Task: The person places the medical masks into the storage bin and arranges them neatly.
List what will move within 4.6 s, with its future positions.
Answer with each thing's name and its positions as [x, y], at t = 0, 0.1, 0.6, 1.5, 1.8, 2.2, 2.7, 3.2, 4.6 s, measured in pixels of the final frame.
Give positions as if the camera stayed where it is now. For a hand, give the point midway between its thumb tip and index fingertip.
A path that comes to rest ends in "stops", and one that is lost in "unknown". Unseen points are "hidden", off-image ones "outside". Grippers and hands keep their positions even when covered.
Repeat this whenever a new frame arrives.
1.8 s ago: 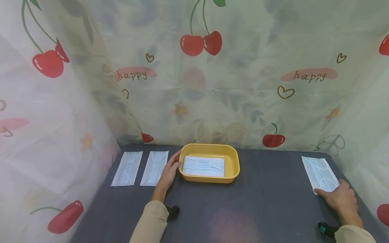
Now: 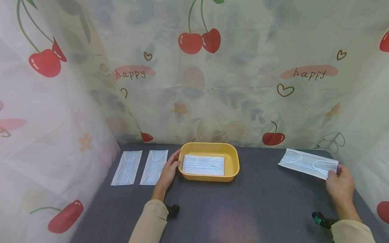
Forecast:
light blue medical mask: [309, 164] [308, 163] [300, 159] [284, 154] [279, 153] [272, 150] [261, 147] [245, 147] [217, 147]
right hand: [331, 165] [330, 164] [323, 159] [307, 152] [300, 149] [293, 145] [282, 141] [267, 140] [236, 140]

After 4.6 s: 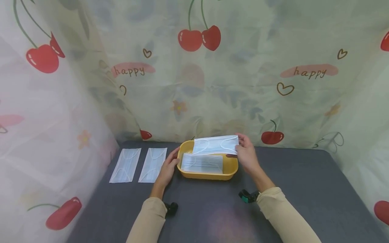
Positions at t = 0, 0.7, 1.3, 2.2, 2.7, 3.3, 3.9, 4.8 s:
light blue medical mask: [216, 145] [207, 151] [203, 154] [200, 160] [200, 162] stops
right hand: [235, 139] [223, 144] [218, 147] [212, 150] [216, 148] [212, 150] [215, 153] [230, 158]

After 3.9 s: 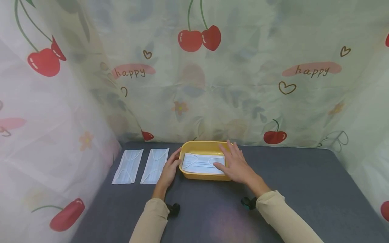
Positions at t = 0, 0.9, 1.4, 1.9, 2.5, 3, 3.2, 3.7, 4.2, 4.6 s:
left hand: [181, 152] [181, 152] [181, 152] [182, 152] [181, 151] [171, 154] [166, 157] [154, 163] [150, 169] [151, 171]
right hand: [217, 153] [232, 158] [233, 159] stops

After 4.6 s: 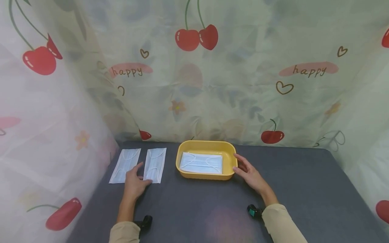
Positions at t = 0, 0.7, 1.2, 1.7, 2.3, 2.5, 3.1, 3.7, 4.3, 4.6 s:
light blue medical mask: [154, 165] [155, 163] [152, 163] [152, 159] [148, 159] [147, 162] [146, 156] [154, 147] [169, 137] [177, 135]
left hand: [148, 170] [148, 170] [144, 166] [141, 162] [136, 156] [133, 156] [133, 155] [140, 146] [154, 135] [162, 132]

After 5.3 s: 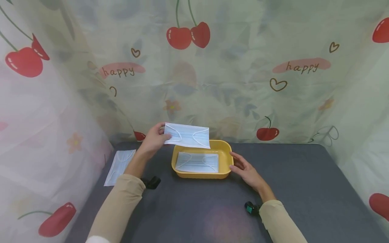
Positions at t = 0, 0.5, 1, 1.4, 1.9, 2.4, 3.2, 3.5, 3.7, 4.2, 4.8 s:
light blue medical mask: [187, 136] [196, 142] [199, 150] [199, 154] [199, 156] [198, 158] [197, 162] stops
left hand: [172, 129] [183, 135] [187, 141] [186, 144] [187, 145] [182, 146] [176, 142] [174, 141] [173, 142] [169, 144] unknown

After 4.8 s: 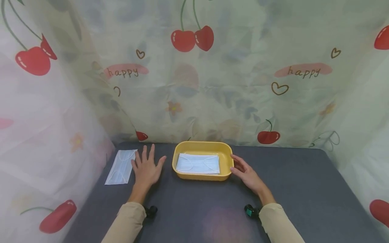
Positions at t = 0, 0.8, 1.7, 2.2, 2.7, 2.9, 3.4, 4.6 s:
light blue medical mask: [121, 167] [121, 167] [124, 162] [124, 164] [129, 163] stops

